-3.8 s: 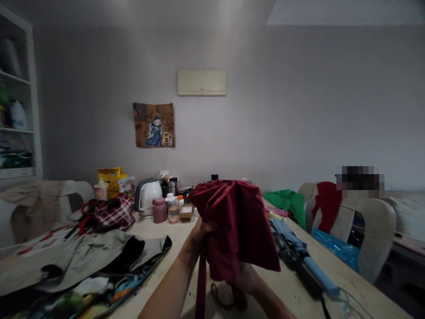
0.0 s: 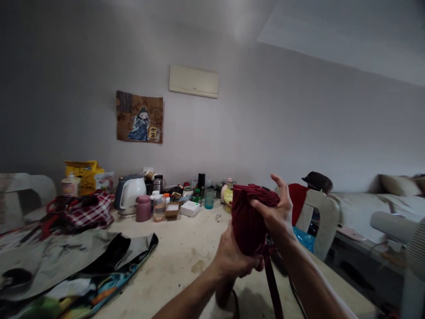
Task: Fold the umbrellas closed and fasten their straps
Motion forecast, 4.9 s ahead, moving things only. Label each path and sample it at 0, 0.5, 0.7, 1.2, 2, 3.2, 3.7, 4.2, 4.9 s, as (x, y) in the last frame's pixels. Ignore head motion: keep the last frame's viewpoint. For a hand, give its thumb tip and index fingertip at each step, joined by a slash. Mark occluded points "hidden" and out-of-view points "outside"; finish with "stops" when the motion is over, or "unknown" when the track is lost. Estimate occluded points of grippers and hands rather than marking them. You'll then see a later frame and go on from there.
maroon folding umbrella: (249, 229) (250, 225) (252, 225) (256, 226) (255, 230) (256, 230) (263, 243) (258, 249) (266, 260)
left hand: (259, 258)/(248, 223) (251, 253)/(246, 236) (255, 254)/(243, 220) (255, 256)/(246, 230) (227, 213)/(228, 220) (235, 223)/(228, 212) (240, 265)/(240, 288) (235, 266)/(252, 260) (232, 229)/(232, 249)

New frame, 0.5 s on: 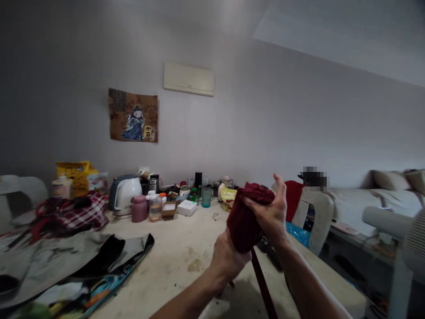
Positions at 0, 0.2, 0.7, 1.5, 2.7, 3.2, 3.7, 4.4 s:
maroon folding umbrella: (246, 223) (247, 223) (252, 223) (250, 228) (252, 228) (258, 241) (253, 246) (261, 257)
left hand: (247, 250)/(242, 234) (250, 252)/(239, 218) (251, 254)/(242, 228) (222, 211)/(224, 218) (230, 221)/(224, 210) (235, 263)/(236, 286) (230, 265)/(248, 258) (228, 227)/(228, 248)

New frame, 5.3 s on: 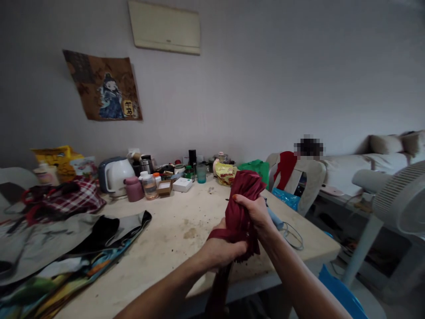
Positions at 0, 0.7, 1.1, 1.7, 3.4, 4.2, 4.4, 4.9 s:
maroon folding umbrella: (240, 222) (239, 229) (242, 223) (245, 223) (261, 259) (225, 223) (230, 219) (207, 212)
right hand: (233, 194)/(240, 187) (235, 201)/(238, 194) (238, 197)/(244, 190) (244, 187)/(254, 178) (223, 246)/(216, 244) (222, 221)/(220, 223) (225, 213)/(226, 210) (220, 203)/(221, 208)

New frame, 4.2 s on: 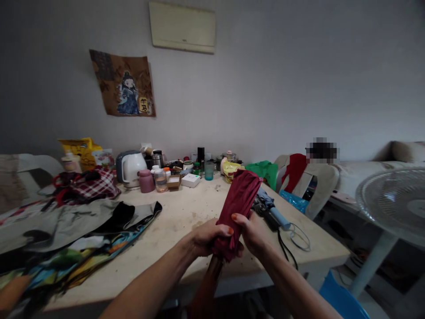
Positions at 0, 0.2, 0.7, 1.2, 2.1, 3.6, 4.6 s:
maroon folding umbrella: (234, 217) (238, 214) (221, 206) (216, 209) (216, 208) (216, 210) (224, 210)
left hand: (231, 235)/(237, 235) (237, 228)/(221, 207) (225, 220)/(225, 214) (215, 225)/(222, 219) (213, 225)/(219, 220) (214, 229)/(220, 224) (226, 238)/(224, 226)
right hand: (231, 215)/(229, 217) (234, 208)/(235, 206) (230, 198)/(231, 203) (232, 208)/(231, 216) (238, 208)/(239, 211) (240, 212)/(241, 215) (232, 220)/(236, 225)

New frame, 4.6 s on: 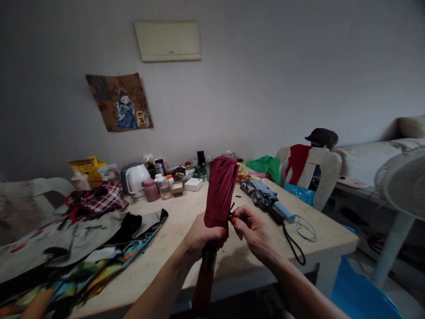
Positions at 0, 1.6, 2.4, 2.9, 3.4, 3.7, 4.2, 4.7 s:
maroon folding umbrella: (218, 208) (260, 182) (265, 192) stops
grey umbrella with black lining: (88, 236) (88, 236) (88, 236) (65, 251) (65, 211) (151, 138) (215, 170) (209, 164)
left hand: (227, 235)/(225, 225) (220, 223)/(220, 215) (191, 284)/(193, 260) (52, 302)/(44, 308) (89, 247)/(79, 249) (182, 194)/(178, 192) (220, 206)/(216, 200) (221, 203)/(216, 196)
right hand: (232, 217)/(236, 222) (273, 200)/(267, 187) unknown

